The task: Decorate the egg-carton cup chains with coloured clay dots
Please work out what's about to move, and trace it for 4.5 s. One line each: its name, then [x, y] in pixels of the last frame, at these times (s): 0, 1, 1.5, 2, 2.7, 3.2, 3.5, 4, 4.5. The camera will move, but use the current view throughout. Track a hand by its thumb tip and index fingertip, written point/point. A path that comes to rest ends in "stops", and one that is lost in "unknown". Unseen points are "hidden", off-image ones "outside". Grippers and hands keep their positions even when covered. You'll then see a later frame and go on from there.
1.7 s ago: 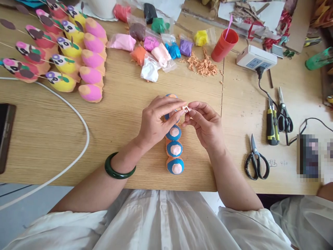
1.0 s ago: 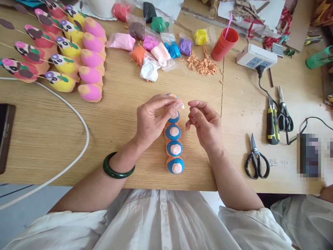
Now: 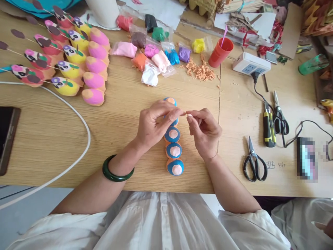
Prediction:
blue and orange egg-carton cup chain: [173, 135] [175, 148] [177, 151] [181, 153] [180, 154] [179, 157] [178, 156] stops
small pale pink clay piece: [184, 113] [175, 108] [178, 114] [179, 114] [182, 117] [184, 121] [179, 120] [177, 119] [177, 118]
left hand: [182, 108]/[182, 117] [178, 108]/[177, 104] [179, 113]/[176, 100] [178, 114]/[176, 87] [187, 117]/[184, 118] [185, 119]/[182, 123] [183, 118]/[180, 121] [178, 111]/[176, 120] [185, 119]/[179, 119]
right hand: [187, 116]/[185, 115] [180, 113]/[175, 110] [182, 113]/[178, 109] [182, 116]/[181, 125] [186, 118]/[183, 122] [188, 122]/[185, 125] [183, 122]/[182, 125] stops

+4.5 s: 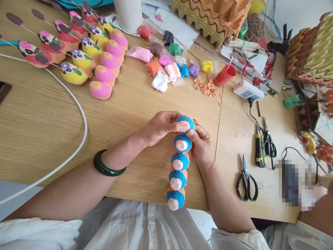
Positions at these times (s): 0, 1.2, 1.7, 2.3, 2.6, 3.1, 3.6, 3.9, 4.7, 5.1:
blue and orange egg-carton cup chain: [180, 162] [179, 165] [184, 165] [188, 167] [189, 166] [187, 166] [194, 166] [192, 166] [194, 165] [195, 166]
small pale pink clay piece: [184, 126] [180, 127] [186, 127] [188, 126] [188, 123] [186, 124] [191, 122] [190, 124] [192, 122] [193, 123]
left hand: [194, 128]/[185, 127] [190, 127]/[186, 128] [189, 116]/[186, 126] [190, 120]/[187, 127] [190, 117]/[191, 124] [193, 125]/[191, 125] [194, 125]/[192, 122] [192, 117]/[191, 123] [195, 126]/[194, 122] [192, 122]/[193, 122]
right hand: [187, 129]/[185, 135] [183, 130]/[184, 138] [189, 129]/[187, 133] [192, 125]/[188, 132] [193, 123]/[188, 130] [192, 123]/[186, 130] [195, 120]/[188, 128] [195, 120]/[191, 130] stops

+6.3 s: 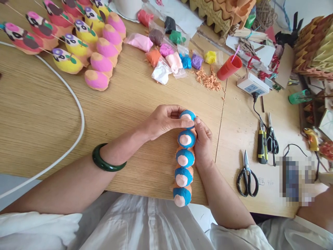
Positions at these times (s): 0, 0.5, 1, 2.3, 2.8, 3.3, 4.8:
blue and orange egg-carton cup chain: [185, 158] [186, 158] [184, 158] [194, 166] [193, 163] [195, 164] [186, 160]
small pale pink clay piece: [186, 119] [189, 118] [187, 118] [197, 124] [198, 123] [197, 123] [188, 123]
left hand: [197, 126]/[190, 118] [200, 119]/[197, 118] [195, 128]/[195, 111] [198, 120]/[201, 112] [194, 118]/[202, 109] [198, 119]/[200, 110] [194, 121]/[197, 114]
right hand: [195, 115]/[189, 130] [198, 114]/[188, 119] [197, 114]/[189, 127] [205, 117]/[196, 126] [206, 116]/[198, 128] [204, 115]/[194, 125] [196, 117]/[191, 129]

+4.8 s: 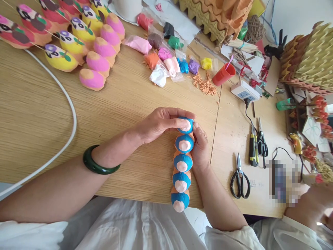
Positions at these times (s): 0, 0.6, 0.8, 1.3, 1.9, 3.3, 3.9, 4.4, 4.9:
left hand: [191, 124]/[194, 117] [195, 130]/[194, 120] [194, 133]/[195, 120] [192, 125]/[192, 121] [188, 126]/[198, 114] [196, 123]/[195, 117] [197, 121]/[197, 117] [197, 131]/[192, 119] [191, 117]/[194, 116]
right hand: [193, 120]/[188, 132] [193, 120]/[184, 126] [194, 120]/[186, 128] [192, 120]/[185, 133] [199, 116]/[189, 129] unknown

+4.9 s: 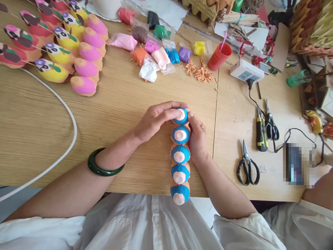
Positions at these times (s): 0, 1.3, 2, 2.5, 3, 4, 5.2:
blue and orange egg-carton cup chain: [180, 155] [177, 156] [177, 157] [187, 156] [178, 151] [178, 147] [178, 147]
small pale pink clay piece: [179, 115] [174, 118] [178, 119] [189, 114] [181, 111] [177, 114] [177, 114]
left hand: [182, 107]/[188, 107] [182, 115]/[192, 102] [182, 107]/[191, 103] [185, 108]/[192, 100] [183, 106]/[189, 99] [181, 113]/[187, 101] [184, 113]/[181, 117]
right hand: [188, 108]/[185, 124] [185, 114]/[182, 131] [189, 114]/[186, 130] [194, 107]/[189, 122] [191, 106]/[187, 123] [195, 107]/[194, 93] [185, 114]/[183, 103]

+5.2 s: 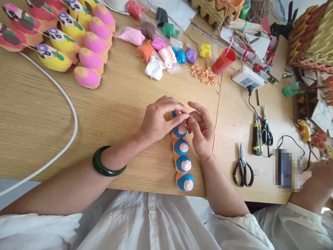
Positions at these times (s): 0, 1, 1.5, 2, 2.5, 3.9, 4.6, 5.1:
blue and orange egg-carton cup chain: [181, 147] [181, 147] [176, 150] [176, 154] [171, 156] [174, 150] [170, 149] [167, 147]
small pale pink clay piece: [183, 114] [183, 114] [180, 112] [180, 113] [179, 114] [184, 108] stops
left hand: [189, 113]/[186, 117] [178, 103]/[176, 99] [188, 109]/[187, 106] [185, 102]/[186, 107] [188, 102]/[186, 112] [188, 107]/[190, 100] [190, 109]/[186, 103] [184, 112]/[189, 99]
right hand: [191, 114]/[189, 104] [198, 105]/[196, 111] [193, 109]/[189, 114] [187, 114]/[183, 116] [182, 118]/[180, 116] [188, 110]/[184, 118] stops

